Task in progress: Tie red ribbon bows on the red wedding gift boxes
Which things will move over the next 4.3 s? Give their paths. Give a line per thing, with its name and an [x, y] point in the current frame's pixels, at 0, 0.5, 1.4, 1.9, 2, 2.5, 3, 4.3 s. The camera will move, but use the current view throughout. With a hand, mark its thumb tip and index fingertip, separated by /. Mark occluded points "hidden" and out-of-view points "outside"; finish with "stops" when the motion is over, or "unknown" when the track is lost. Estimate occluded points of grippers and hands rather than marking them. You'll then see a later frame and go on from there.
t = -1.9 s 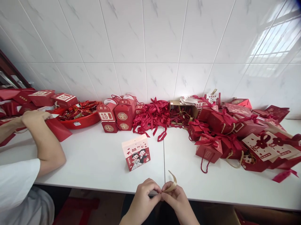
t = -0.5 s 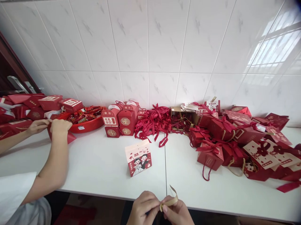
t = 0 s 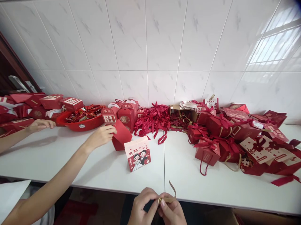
gift box with cartoon couple and pink top: [138, 154] [140, 154] [161, 182] [164, 189] [164, 208] [163, 216] [163, 216] [163, 183]
gold strap handle: [170, 198] [179, 192] [179, 177] [181, 174] [179, 179] [177, 191] [177, 196] [178, 199]
left hand: [159, 201]/[162, 205] [136, 144]/[128, 136] [157, 167]/[159, 170] [151, 170]/[163, 181] [150, 165]/[161, 175] [165, 185]/[168, 184] [160, 191]/[168, 197] [161, 199]/[166, 203]
right hand: [162, 200]/[159, 199] [168, 193]/[167, 193] [166, 173]/[163, 172] [170, 177]/[174, 176] [170, 187]/[175, 183] [171, 201]/[178, 197] [170, 203]/[177, 199] [167, 200]/[171, 191]

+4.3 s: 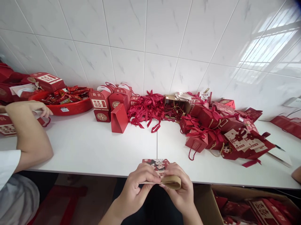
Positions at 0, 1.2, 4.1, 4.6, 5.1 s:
gift box with cartoon couple and pink top: [157, 168] [152, 175] hidden hidden hidden
left hand: [155, 182]/[161, 186] [152, 180]/[150, 171] unknown
right hand: [161, 183]/[166, 175] [158, 184]/[153, 179] [173, 116]/[176, 115] [174, 112]/[174, 114] [171, 100]/[172, 101]

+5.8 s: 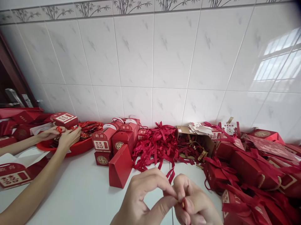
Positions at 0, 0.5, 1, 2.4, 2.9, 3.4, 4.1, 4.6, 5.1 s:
plain red tapered gift box: [120, 166] [120, 166] [135, 166] [134, 159] [141, 166] [149, 174] [162, 176] [156, 174] [160, 181]
dark red strap handle: [183, 204] outside outside hidden hidden hidden hidden hidden hidden
white illustrated wedding card: hidden hidden hidden hidden [198, 125] [197, 126] [186, 133] [163, 155] [175, 170]
left hand: [175, 193]/[174, 199] [137, 159]/[128, 151] [133, 152]/[127, 140] [127, 143]/[117, 142] unknown
right hand: [186, 204]/[180, 197] [211, 202]/[209, 196] outside [189, 169]/[191, 171] [204, 125]/[206, 123] [208, 122]/[209, 122] [190, 144]/[196, 133] [168, 168]/[174, 147] [176, 164]/[189, 141]

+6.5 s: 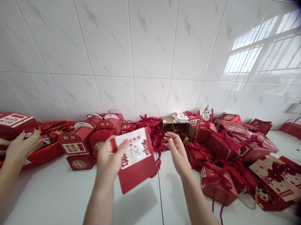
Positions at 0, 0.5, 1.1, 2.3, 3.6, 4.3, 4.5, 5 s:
plain red tapered gift box: [135, 162] [124, 161] [126, 161] [156, 166] [158, 175] [170, 166] [169, 166] [161, 163]
dark red strap handle: hidden [154, 169] [160, 158] [148, 172] [146, 169] [153, 193] [156, 191] [157, 172]
white illustrated wedding card: [134, 149] [120, 147] [124, 148] [158, 160] [160, 174] [171, 173] [169, 173] [161, 161]
left hand: [132, 140]/[125, 140] [117, 138]/[111, 137] [122, 137]/[117, 139] [152, 165]/[158, 162] [150, 167]/[155, 166] [160, 183]/[162, 183] [161, 185]/[163, 176] [152, 166]/[156, 163]
right hand: [170, 140]/[167, 135] [164, 168]/[157, 166] [164, 160]/[160, 160] [168, 159]/[174, 149] [161, 169]/[169, 168] [167, 178]/[176, 178] [171, 181]/[181, 181] [165, 169]/[164, 156]

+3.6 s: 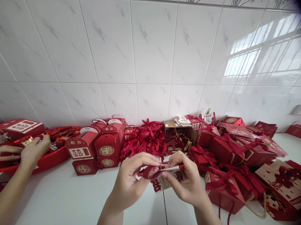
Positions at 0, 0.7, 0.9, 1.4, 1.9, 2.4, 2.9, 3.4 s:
plain red tapered gift box: [162, 178] [173, 169] [172, 169] [165, 167] [161, 178] [160, 192] [212, 186] outside
dark red strap handle: [150, 173] [158, 195] [161, 193] [161, 176] [161, 170] [161, 177] [260, 145] outside
white illustrated wedding card: [165, 178] [175, 176] [173, 176] [166, 165] [162, 179] [161, 192] [222, 182] outside
left hand: [154, 171]/[159, 169] [164, 186]/[166, 185] [166, 188]/[168, 178] [156, 169]/[160, 166] [155, 169]/[157, 164] [156, 176]/[157, 168] [180, 203]/[174, 165] [186, 218]/[190, 197]
right hand: [165, 172]/[173, 172] [171, 181]/[180, 180] [175, 183]/[184, 183] [169, 172]/[168, 159] [169, 168]/[168, 170] [167, 179]/[168, 179] [251, 184]/[243, 186] outside

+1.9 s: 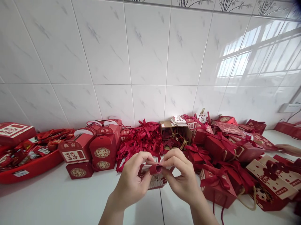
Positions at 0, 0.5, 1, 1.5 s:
plain red tapered gift box: [156, 177] [154, 190] [204, 182] [286, 132]
dark red strap handle: [156, 169] [155, 176] [248, 142] outside
white illustrated wedding card: [157, 178] [156, 191] [213, 177] [292, 129]
left hand: [150, 168]/[152, 164] [151, 175]/[152, 167] [174, 200]/[167, 163] [182, 216]/[186, 195]
right hand: [163, 167]/[162, 169] [162, 178]/[162, 177] [238, 178]/[231, 180] outside/[300, 138]

